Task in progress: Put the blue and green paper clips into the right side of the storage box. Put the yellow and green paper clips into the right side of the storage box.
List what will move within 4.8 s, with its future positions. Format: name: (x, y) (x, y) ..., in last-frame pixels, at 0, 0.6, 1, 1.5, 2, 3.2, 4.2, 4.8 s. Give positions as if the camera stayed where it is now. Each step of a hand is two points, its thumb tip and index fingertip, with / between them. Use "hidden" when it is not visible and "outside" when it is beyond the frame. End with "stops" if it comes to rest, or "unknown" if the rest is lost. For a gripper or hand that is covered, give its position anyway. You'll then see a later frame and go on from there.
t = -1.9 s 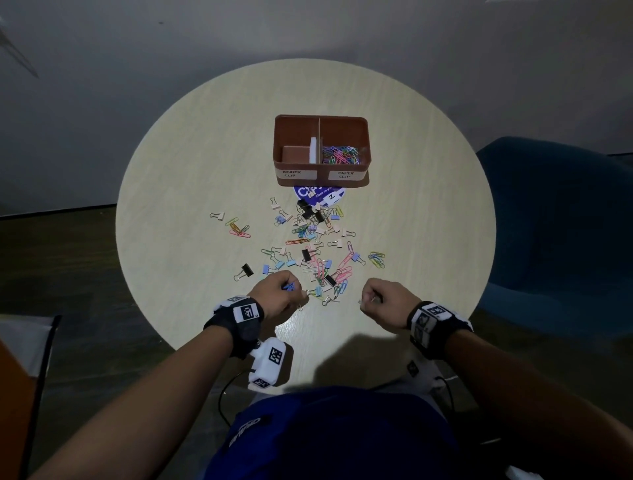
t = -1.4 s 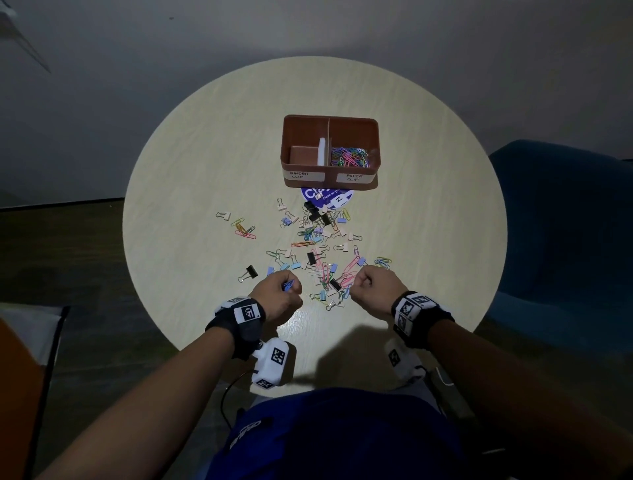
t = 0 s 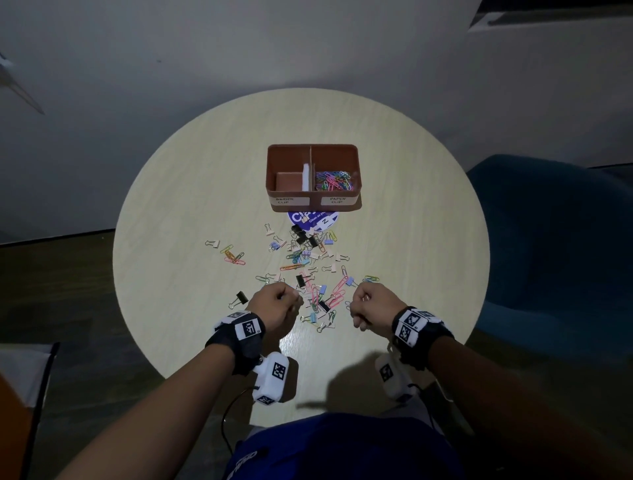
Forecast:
blue paper clips: hidden (308, 239) (321, 165) hidden hidden hidden hidden hidden
blue and green paper clips: (349, 306) (361, 250) (354, 163) hidden hidden hidden hidden hidden
yellow, orange and pink paper clips: (233, 256) (233, 256) (233, 256) (233, 256) (233, 256) (240, 269) hidden (245, 286)
yellow and green paper clips: (371, 280) (371, 280) (371, 280) (371, 280) (371, 280) (358, 291) (366, 286) hidden
left hand: (296, 290)/(297, 303) (310, 247)/(318, 238) (319, 178)/(322, 155) (314, 190)/(319, 190) (237, 281)/(244, 284) (228, 274)/(232, 270) (237, 286)/(243, 278) (236, 278)/(239, 281)
right hand: (355, 310)/(356, 307) (360, 245)/(352, 244) (359, 163)/(353, 162) (369, 191)/(357, 191) (370, 287)/(372, 273) (361, 296)/(362, 293) (370, 289)/(361, 282) (371, 292)/(368, 296)

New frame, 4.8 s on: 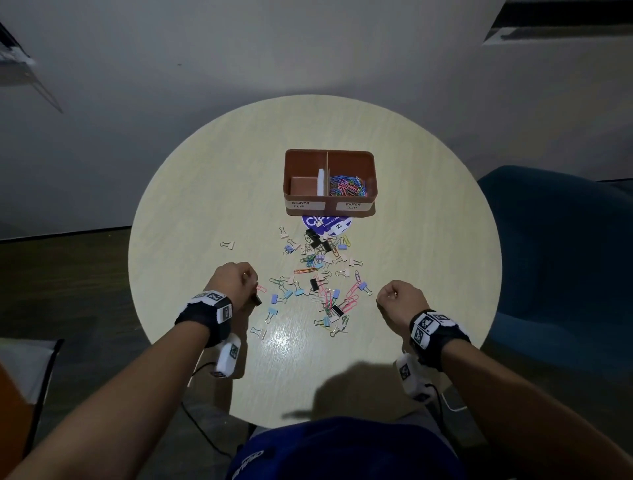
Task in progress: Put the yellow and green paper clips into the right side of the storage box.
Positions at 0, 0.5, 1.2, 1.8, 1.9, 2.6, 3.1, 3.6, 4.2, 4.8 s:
yellow, orange and pink paper clips: (259, 287) (255, 287) (263, 275) (305, 312) (304, 313) (295, 321) (304, 333) hidden hidden hidden
left hand: (251, 279)/(254, 282) (249, 287)/(247, 286) (262, 273)/(264, 283) (309, 313)/(310, 318) (317, 322)/(313, 321) (300, 321)/(298, 324) (301, 330)/(305, 330) (300, 318)/(299, 312) (305, 315)/(302, 317) (296, 300)/(298, 313)
right hand: (385, 298)/(382, 301) (381, 304)/(387, 300) (385, 308)/(386, 311) (370, 312)/(370, 312) (369, 313)/(366, 318) (344, 323)/(341, 327) (351, 322)/(345, 316) (349, 323)/(346, 316) (353, 331)/(356, 331) (365, 310)/(357, 305)

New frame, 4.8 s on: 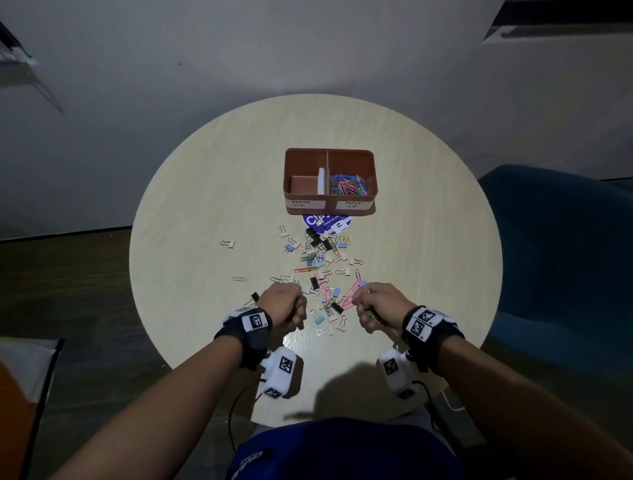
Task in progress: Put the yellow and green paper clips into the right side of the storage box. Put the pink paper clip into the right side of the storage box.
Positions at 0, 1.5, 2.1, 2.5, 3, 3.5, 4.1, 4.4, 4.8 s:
left hand: (296, 299)/(299, 311) (330, 194)/(331, 200) (293, 286)/(295, 291) (326, 297)/(334, 290) (319, 296)/(322, 292) (327, 301)/(330, 292) (337, 288)/(336, 289) (323, 278)/(321, 286) (322, 286)/(311, 292)
right hand: (366, 308)/(357, 304) (375, 201)/(369, 198) (356, 275)/(364, 277) (369, 287)/(367, 289) (363, 283)/(365, 284) (367, 285)/(364, 286) (370, 281)/(359, 285) (354, 291)/(356, 285) (364, 290)/(362, 288)

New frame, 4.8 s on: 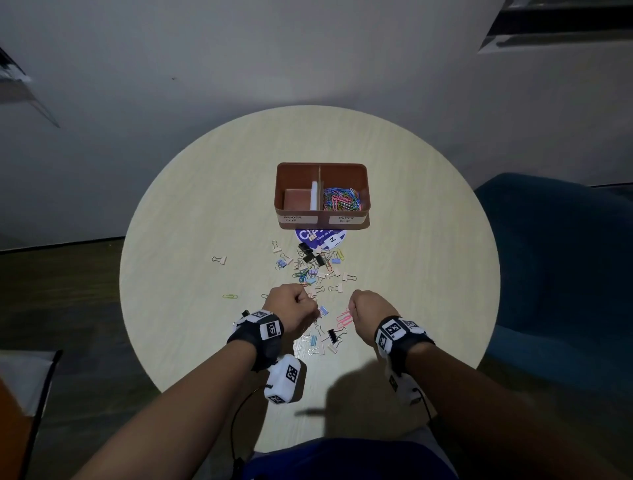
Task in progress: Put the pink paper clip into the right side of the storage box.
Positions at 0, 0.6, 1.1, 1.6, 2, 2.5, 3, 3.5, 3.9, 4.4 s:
bunch of pink paper clips: (344, 320) (347, 311) (348, 312) (349, 315) (357, 311) (365, 322) (360, 302) (352, 315) (358, 284) hidden
left hand: (312, 305)/(302, 311) (311, 301)/(309, 298) (315, 301)/(315, 305) (297, 299)/(298, 304) (266, 296)/(268, 303) (293, 303)/(293, 307) (302, 298)/(296, 299) (303, 316)/(297, 317) (300, 281)/(296, 286) (329, 186)/(333, 192)
right hand: (357, 308)/(355, 305) (360, 298)/(362, 301) (358, 298)/(355, 301) (353, 317)/(355, 314) (355, 316)/(363, 319) (369, 313)/(360, 317) (352, 311)/(353, 311) (353, 316)/(355, 311) (347, 292)/(353, 294) (363, 194)/(361, 187)

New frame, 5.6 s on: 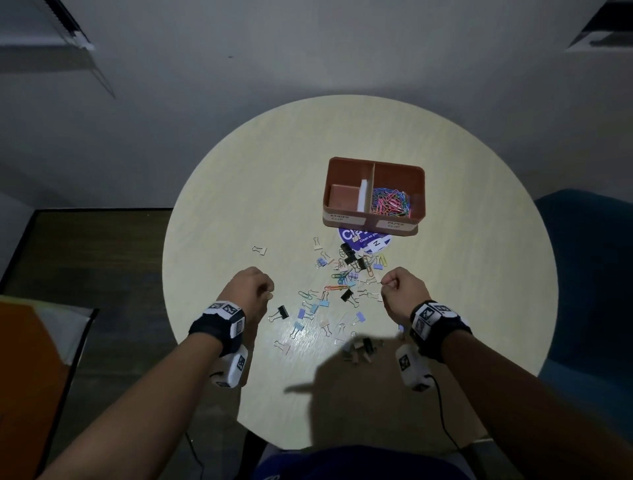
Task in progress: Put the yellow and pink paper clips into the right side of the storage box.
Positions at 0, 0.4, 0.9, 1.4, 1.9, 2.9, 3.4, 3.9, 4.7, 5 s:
orange and blue paper clips: (336, 287) (336, 287) (336, 287) (335, 285) (374, 275) hidden hidden (402, 259) (391, 267) (406, 263)
left hand: (265, 295)/(270, 292) (292, 292)/(294, 293) (298, 292)/(300, 295) (297, 283)/(303, 287) (299, 269)/(307, 274) (343, 270)/(352, 272) (342, 280)/(346, 275) (325, 262)/(326, 270) (370, 258)/(374, 260) (362, 263)/(364, 265)
right hand: (391, 286)/(383, 285) (385, 288)/(379, 286) (384, 272)/(375, 274) (344, 282)/(341, 284) (378, 278)/(367, 274) (384, 266)/(387, 262) (383, 263)/(392, 262) (392, 264)/(398, 268) (387, 269)/(385, 269) (400, 265)/(401, 270)

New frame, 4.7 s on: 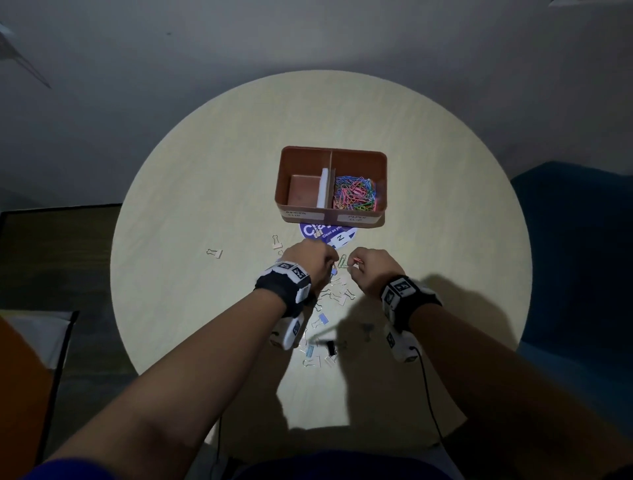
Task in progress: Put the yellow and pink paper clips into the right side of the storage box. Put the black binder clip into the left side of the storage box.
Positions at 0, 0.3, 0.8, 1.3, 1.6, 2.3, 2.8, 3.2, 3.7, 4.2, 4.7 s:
orange and blue paper clips: (356, 262) (371, 258) (378, 276) (374, 286) (372, 292) (367, 307) (387, 308) (382, 302) (378, 303) (388, 261) (388, 189)
left hand: (330, 256)/(337, 257) (323, 261)/(326, 263) (321, 276)/(323, 271) (278, 257)/(281, 271) (249, 279)/(263, 284) (285, 288)/(289, 287) (288, 292)/(287, 289) (230, 278)/(231, 293) (216, 295)/(224, 302) (248, 269)/(264, 267) (340, 193)/(349, 187)
right hand: (351, 266)/(349, 266) (364, 261)/(366, 266) (373, 265)/(371, 262) (359, 274)/(361, 275) (366, 284)/(357, 286) (355, 313)/(352, 314) (378, 308)/(373, 316) (375, 315)/(373, 298) (382, 326)/(375, 294) (387, 273)/(384, 267) (385, 198)/(381, 195)

